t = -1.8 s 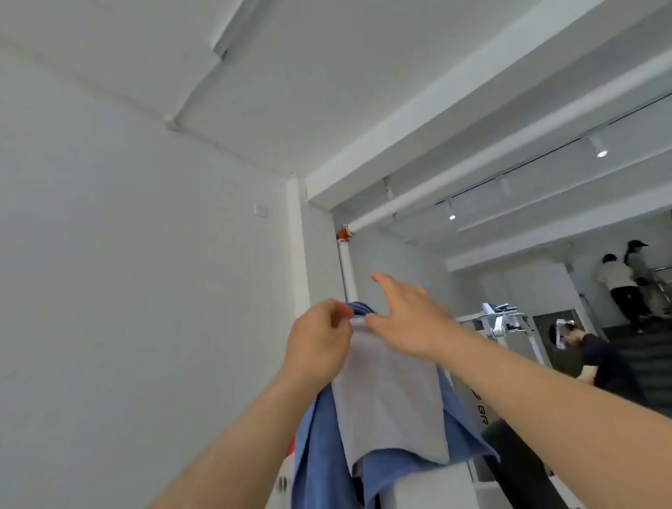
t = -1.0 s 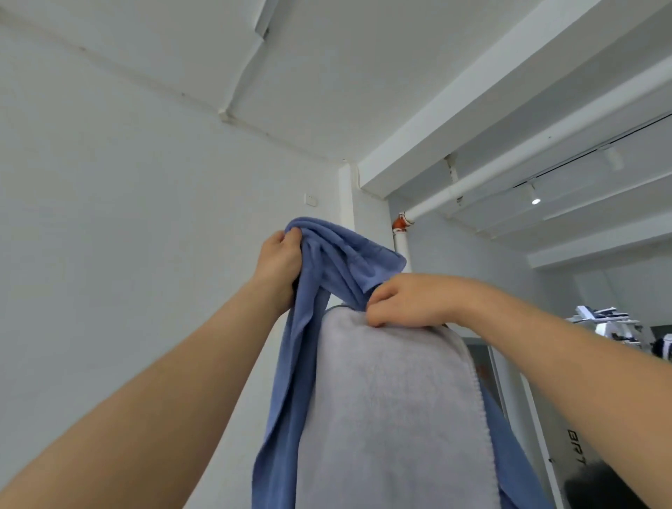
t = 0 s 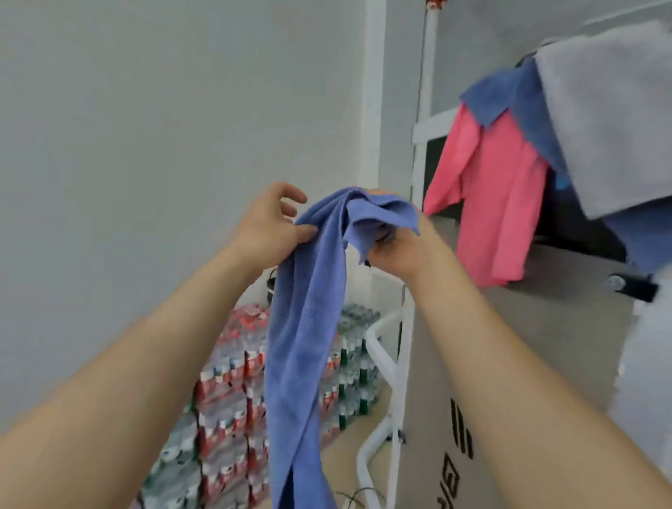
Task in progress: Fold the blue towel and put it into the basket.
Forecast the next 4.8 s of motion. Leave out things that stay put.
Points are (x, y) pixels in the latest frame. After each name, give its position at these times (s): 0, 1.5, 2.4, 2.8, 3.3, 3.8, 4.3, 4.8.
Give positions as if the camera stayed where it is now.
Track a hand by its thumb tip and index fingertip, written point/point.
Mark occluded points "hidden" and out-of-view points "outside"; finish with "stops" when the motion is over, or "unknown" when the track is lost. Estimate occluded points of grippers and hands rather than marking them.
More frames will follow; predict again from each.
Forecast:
blue towel: (307, 325) (130, 312) (192, 333) (198, 332) (169, 333) (162, 303) (170, 361) (184, 363)
left hand: (315, 227)/(307, 206) (65, 285)/(72, 270) (188, 298)/(188, 301) (196, 289)/(192, 297) (105, 293)/(110, 296) (83, 309)/(88, 314) (107, 373)/(118, 374) (158, 362)/(171, 362)
right hand: (367, 220)/(351, 207) (132, 274)/(141, 276) (198, 291)/(194, 296) (198, 314)/(195, 321) (209, 314)/(208, 318) (227, 291)/(223, 288) (233, 345)/(228, 341) (235, 332)/(237, 336)

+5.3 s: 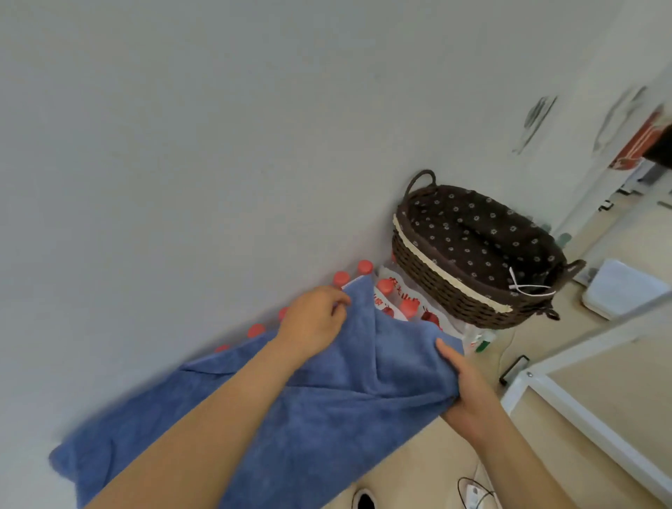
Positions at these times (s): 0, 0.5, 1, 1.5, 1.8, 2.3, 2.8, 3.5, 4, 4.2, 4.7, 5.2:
blue towel: (299, 420) (342, 389) (340, 378) (280, 376) (316, 375) (291, 401) (266, 423) (246, 439) (284, 424) (331, 403) (358, 367) (346, 371)
left hand: (341, 302)/(349, 302) (365, 264)/(362, 268) (371, 262)/(379, 234) (393, 322)/(389, 302) (272, 411)/(283, 396) outside outside (31, 502)/(18, 455) (198, 366)/(164, 317) (297, 311)/(265, 262) (330, 304)/(331, 285) (272, 353)/(271, 344)
right hand: (431, 343)/(417, 343) (469, 333)/(457, 329) (471, 344)/(464, 365) (472, 346)/(481, 346) (391, 372)/(384, 348) outside outside outside outside/(258, 483) (398, 431)/(366, 402) (473, 372)/(473, 358) (395, 300)/(397, 283)

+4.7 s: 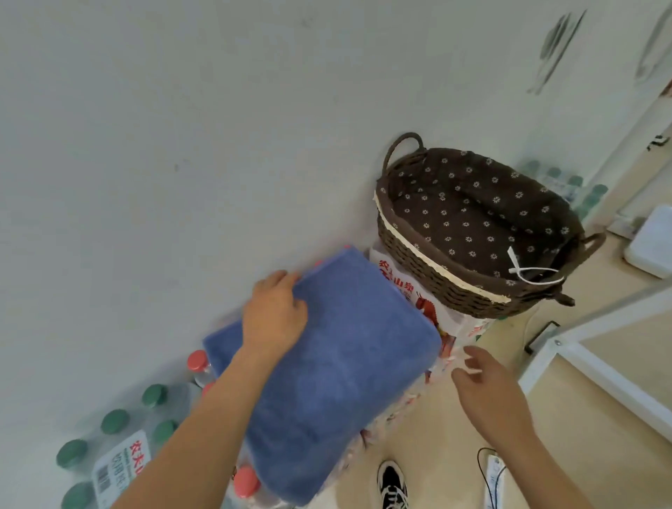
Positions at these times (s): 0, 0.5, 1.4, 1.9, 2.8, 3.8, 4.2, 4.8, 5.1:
blue towel: (331, 367) (317, 373) (320, 380) (317, 382) (311, 372) (276, 389) (310, 492) (282, 413) (265, 425)
left hand: (292, 304)/(295, 280) (235, 361)/(234, 351) (297, 300)/(296, 287) (295, 313)/(302, 297) (291, 277)/(295, 276) (114, 435)/(102, 448) outside outside outside
right hand: (457, 367)/(459, 349) (367, 291)/(371, 269) (337, 287)/(314, 293) (294, 294)/(299, 290) (300, 275)/(278, 283) (354, 222)/(348, 227) (438, 246)/(427, 244) (178, 324)/(190, 333) (157, 366)/(157, 363)

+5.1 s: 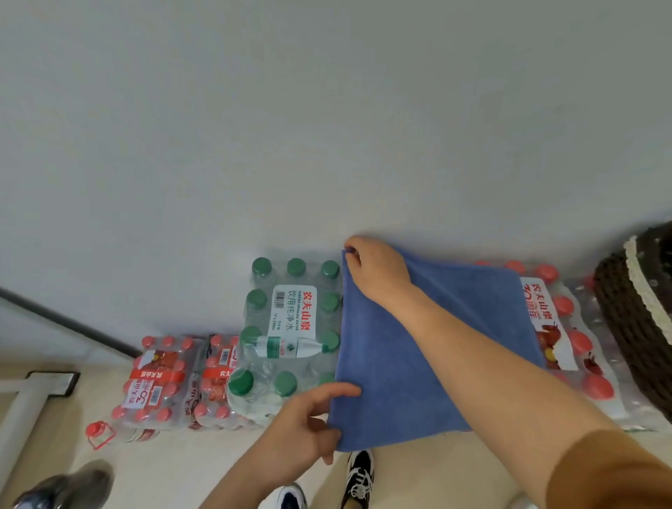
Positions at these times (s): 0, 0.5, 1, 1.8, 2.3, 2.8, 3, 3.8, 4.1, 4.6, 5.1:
blue towel: (415, 357) (423, 348) (435, 371) (458, 372) (482, 364) (473, 352) (485, 358) (478, 386) (486, 375) (452, 338) (441, 329)
left hand: (328, 435)/(359, 395) (335, 421)/(357, 382) (325, 443)/(360, 396) (489, 284)/(484, 270) (511, 289)/(524, 278) (526, 436)/(549, 421) (464, 441)/(496, 434) (391, 476)/(416, 487) (420, 428)/(405, 415) (375, 291)/(376, 289) (371, 283)/(369, 285)
right hand: (352, 251)/(348, 248) (518, 404)/(531, 404) (515, 422)/(502, 403) (554, 448)/(571, 466) (589, 420)/(580, 414) (590, 419)/(590, 410) (624, 426)/(633, 410) (613, 462)/(605, 454) (624, 421)/(613, 404) (550, 300)/(544, 306) (531, 287)/(536, 287)

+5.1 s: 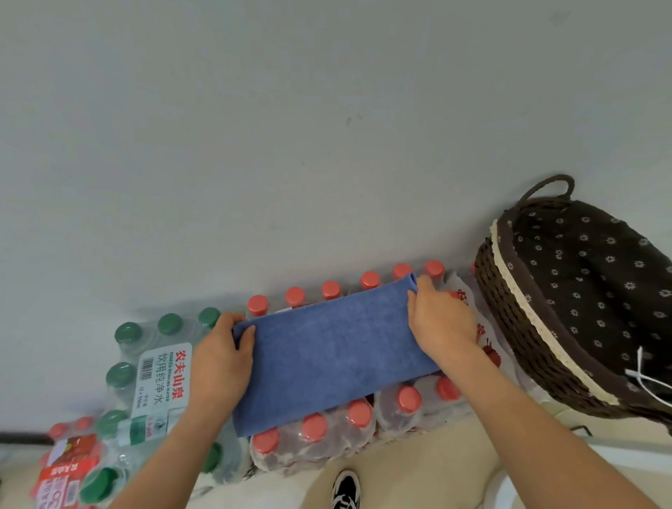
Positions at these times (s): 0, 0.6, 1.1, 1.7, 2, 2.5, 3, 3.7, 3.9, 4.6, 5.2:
blue towel: (331, 355) (344, 355) (329, 315) (338, 339) (337, 344) (334, 354) (219, 390) (225, 387) (242, 381) (272, 395) (270, 399)
left hand: (247, 325)/(247, 326) (253, 333)/(250, 329) (226, 308)/(237, 299) (245, 418)/(265, 401) (262, 368)/(257, 357) (243, 395)/(243, 337) (109, 443)/(106, 374) (213, 459)/(208, 380) (225, 449)/(229, 382) (248, 367)/(253, 342) (253, 368)/(255, 340)
right hand: (413, 288)/(422, 286) (414, 296)/(390, 276) (423, 265)/(410, 258) (449, 369)/(439, 359) (425, 339)/(427, 325) (278, 355)/(291, 307) (176, 398)/(205, 348) (250, 349)/(246, 353) (267, 338)/(265, 343) (293, 339)/(307, 331) (270, 368)/(287, 327)

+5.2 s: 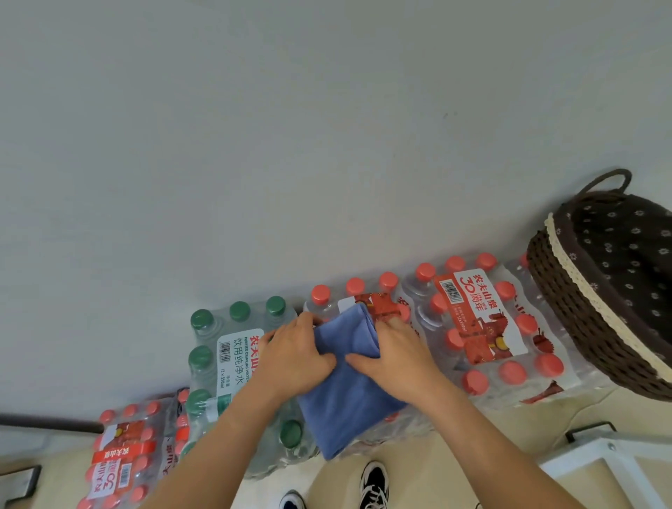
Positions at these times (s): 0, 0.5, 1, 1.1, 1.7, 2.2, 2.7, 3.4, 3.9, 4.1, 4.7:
blue towel: (346, 380) (378, 308) (368, 330) (369, 327) (373, 365) (376, 358) (371, 355) (375, 339) (371, 350) (367, 358) (429, 324)
left hand: (332, 351)/(325, 326) (351, 300)/(347, 285) (348, 390)/(353, 358) (352, 380)/(360, 348) (352, 383)/(347, 371) (343, 346)/(340, 352) (344, 337)/(326, 318) (350, 371)/(344, 359) (355, 354)/(345, 305) (353, 376)/(352, 328) (395, 308)/(385, 283)
right hand: (345, 351)/(356, 314) (397, 308)/(395, 293) (401, 360)/(392, 345) (394, 361)/(380, 337) (401, 380)/(389, 365) (394, 343)/(390, 334) (391, 336)/(392, 315) (400, 370)/(409, 361) (384, 357)/(387, 313) (387, 373)/(394, 338) (471, 321)/(485, 290)

